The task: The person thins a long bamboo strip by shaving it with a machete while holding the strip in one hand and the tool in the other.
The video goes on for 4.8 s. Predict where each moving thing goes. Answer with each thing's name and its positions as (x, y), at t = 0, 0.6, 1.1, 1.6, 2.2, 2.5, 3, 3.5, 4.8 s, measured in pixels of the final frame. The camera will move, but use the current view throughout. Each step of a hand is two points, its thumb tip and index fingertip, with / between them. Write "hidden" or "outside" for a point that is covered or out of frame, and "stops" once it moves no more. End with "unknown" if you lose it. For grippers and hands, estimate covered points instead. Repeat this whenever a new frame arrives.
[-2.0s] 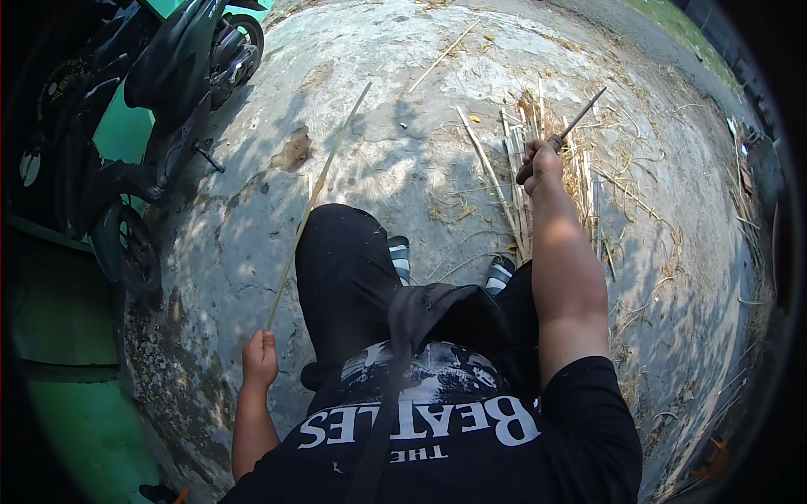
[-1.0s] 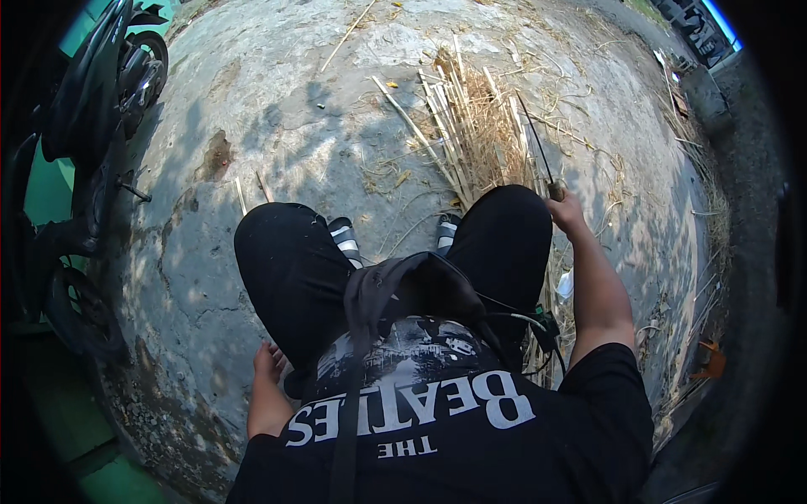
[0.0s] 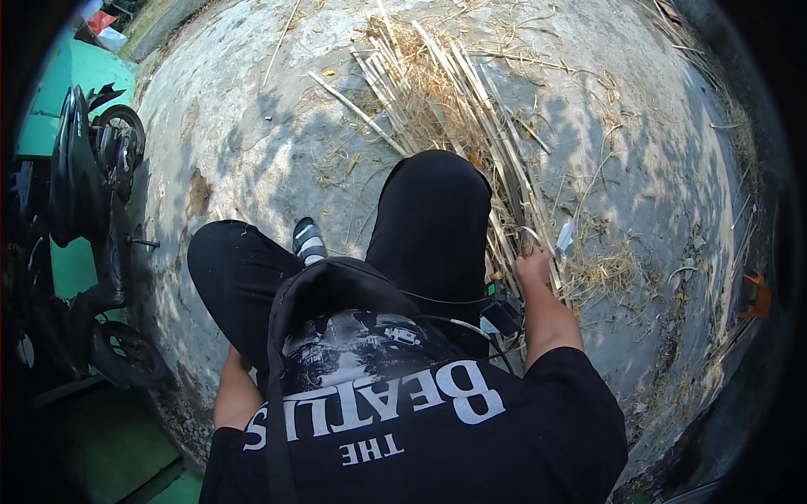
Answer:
machete with wooden handle: (517, 208) (546, 207) (534, 210) (553, 190) (588, 90) (432, 23) (369, 94) (385, 25) (234, 218)
long bamboo strip with node stub: (526, 214) (526, 214) (537, 217) (546, 199) (534, 33) outside (278, 91) (242, 195) (239, 165)
right hand: (521, 257)/(529, 250) (540, 250)/(547, 245) (537, 255)/(543, 249) (561, 245)/(567, 236) (597, 188)/(598, 172) (509, 121)/(506, 103) (425, 129)/(419, 116) (472, 70)/(482, 51) (277, 169)/(282, 163)

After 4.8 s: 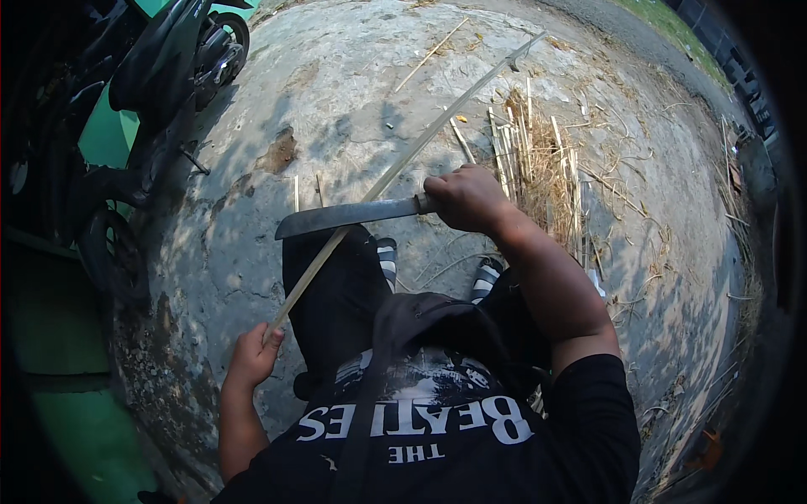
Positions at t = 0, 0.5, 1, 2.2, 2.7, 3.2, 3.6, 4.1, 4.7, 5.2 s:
machete with wooden handle: (366, 212) (398, 162) (400, 177) (420, 153) (371, 186) (355, 212) (428, 98) (463, 95) (531, 88) (658, 157)
long bamboo strip with node stub: (398, 166) (393, 168) (373, 158) (330, 170) (355, 173) (384, 183) (394, 182) (415, 185) (352, 165) (398, 233)
left hand: (281, 329)/(270, 344) (280, 327)/(275, 333) (284, 321)/(285, 332) (282, 322)/(293, 344) (297, 333)/(301, 349) (297, 342)/(300, 359) (294, 347)/(297, 363) (302, 353)/(298, 365) (256, 350)/(256, 366) (234, 380)/(231, 390)
right hand: (438, 196)/(445, 194) (470, 170)/(475, 171) (476, 177)/(482, 180) (490, 171)/(498, 166) (455, 184)/(460, 181) (434, 200)/(437, 197) (444, 165)/(454, 157) (445, 150)/(451, 156) (503, 131)/(506, 139) (622, 153)/(623, 161)

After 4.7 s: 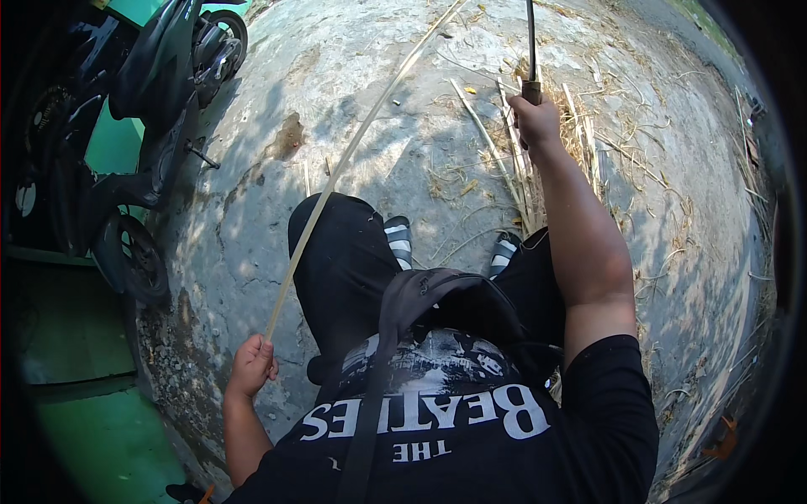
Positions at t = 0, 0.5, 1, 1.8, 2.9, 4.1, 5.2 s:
machete with wooden handle: (532, 50) (674, 120) (751, 191) (406, 117) (468, 44) (433, 87) (406, 119)
long bamboo strip with node stub: (353, 145) (406, 210) (475, 270) (394, 164) (378, 158) (377, 164) (383, 181)
left hand: (268, 339)/(269, 355) (248, 370)/(246, 380) (266, 372)/(260, 377) (284, 347)/(281, 343) (276, 330)/(266, 322) (281, 319)/(286, 335) (301, 304)/(285, 310)
right hand: (507, 97)/(512, 105) (636, 116)/(638, 125) (715, 202)/(714, 213) (489, 140)/(495, 137) (499, 108)/(508, 102) (494, 124)/(496, 121) (477, 135)/(476, 131)

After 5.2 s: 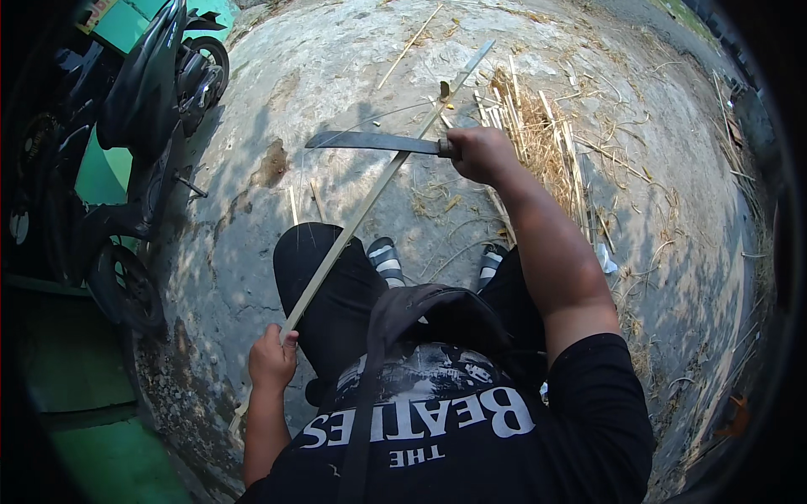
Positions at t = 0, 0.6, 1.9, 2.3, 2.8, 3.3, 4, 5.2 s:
machete with wooden handle: (385, 142) (435, 104) (452, 98) (406, 138) (455, 89) (456, 85) (439, 89) (435, 81)
long bamboo strip with node stub: (366, 205) (368, 210) (380, 207) (382, 202) stops
left hand: (294, 329)/(279, 336) (298, 324)/(284, 334) (303, 320)/(287, 327) (304, 319)/(288, 328) (305, 320)/(287, 328) (304, 321)/(288, 327) (300, 348)/(294, 357) (302, 340)/(298, 347)
right hand: (454, 154)/(454, 149) (485, 142)/(485, 136) (498, 134)/(499, 128) (479, 143)/(481, 139) (493, 149)/(492, 142) (505, 131)/(505, 122) (482, 152)/(484, 145) (478, 131)/(481, 127)

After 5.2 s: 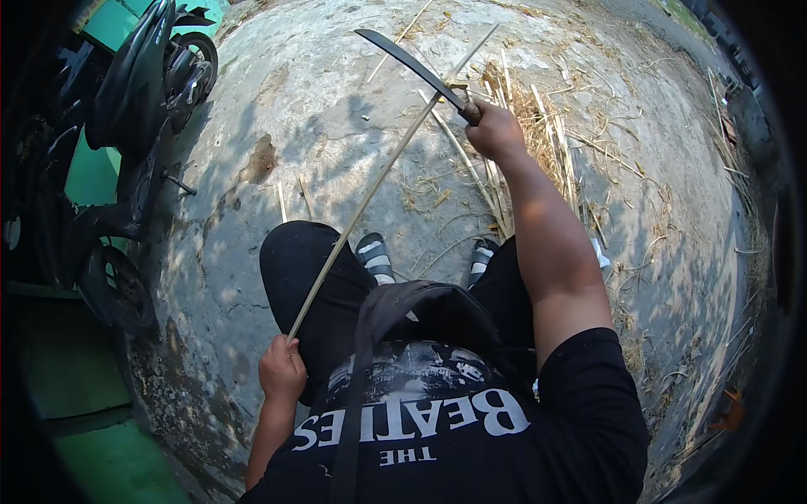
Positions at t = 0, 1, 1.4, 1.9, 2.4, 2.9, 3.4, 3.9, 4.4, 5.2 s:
machete with wooden handle: (424, 73) (400, 98) (375, 115) (410, 79) (431, 83) (421, 94) (430, 93) (399, 127) (401, 102) (417, 118)
long bamboo strip with node stub: (372, 192) (369, 189) (367, 188) (370, 185) (370, 190) (367, 195) (372, 196) (375, 189) (363, 191) (368, 226)
right hand: (468, 123)/(471, 119) (471, 114)/(472, 112) (446, 137)/(449, 133) (464, 131)/(465, 121) (478, 125)/(479, 120) (476, 131)/(476, 129) (480, 132)/(483, 128) (464, 124)/(469, 120) (457, 136)/(467, 128) (481, 145)/(483, 138)

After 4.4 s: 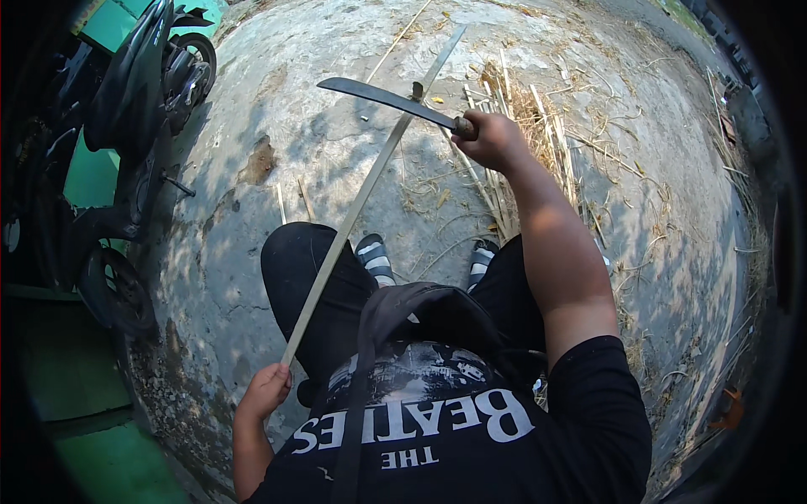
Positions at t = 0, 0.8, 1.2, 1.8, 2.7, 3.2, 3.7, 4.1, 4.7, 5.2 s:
machete with wooden handle: (401, 103) (417, 119) (397, 131) (369, 166) (381, 124) (404, 115) (376, 134) (440, 124) (439, 116) (447, 116)
long bamboo strip with node stub: (363, 193) (368, 228) (356, 233) (344, 235) (350, 227) (357, 225) (362, 211) (373, 232) (375, 228) (380, 227)
left hand: (282, 361)/(286, 381) (292, 356)/(285, 355) (293, 348)/(285, 340) (279, 344)/(273, 352) (282, 335)/(276, 341) (285, 337)/(278, 344) (288, 332)/(285, 338) (289, 330)/(286, 325) (288, 333)/(284, 327) (299, 322)/(281, 330)
right hand: (457, 137)/(467, 129) (481, 146)/(484, 139) (464, 154)/(465, 145) (446, 168)/(443, 162) (446, 146)/(451, 144) (465, 148)/(472, 139) (445, 156)/(456, 151) (504, 143)/(512, 140) (502, 146)/(512, 144) (506, 166)/(508, 162)

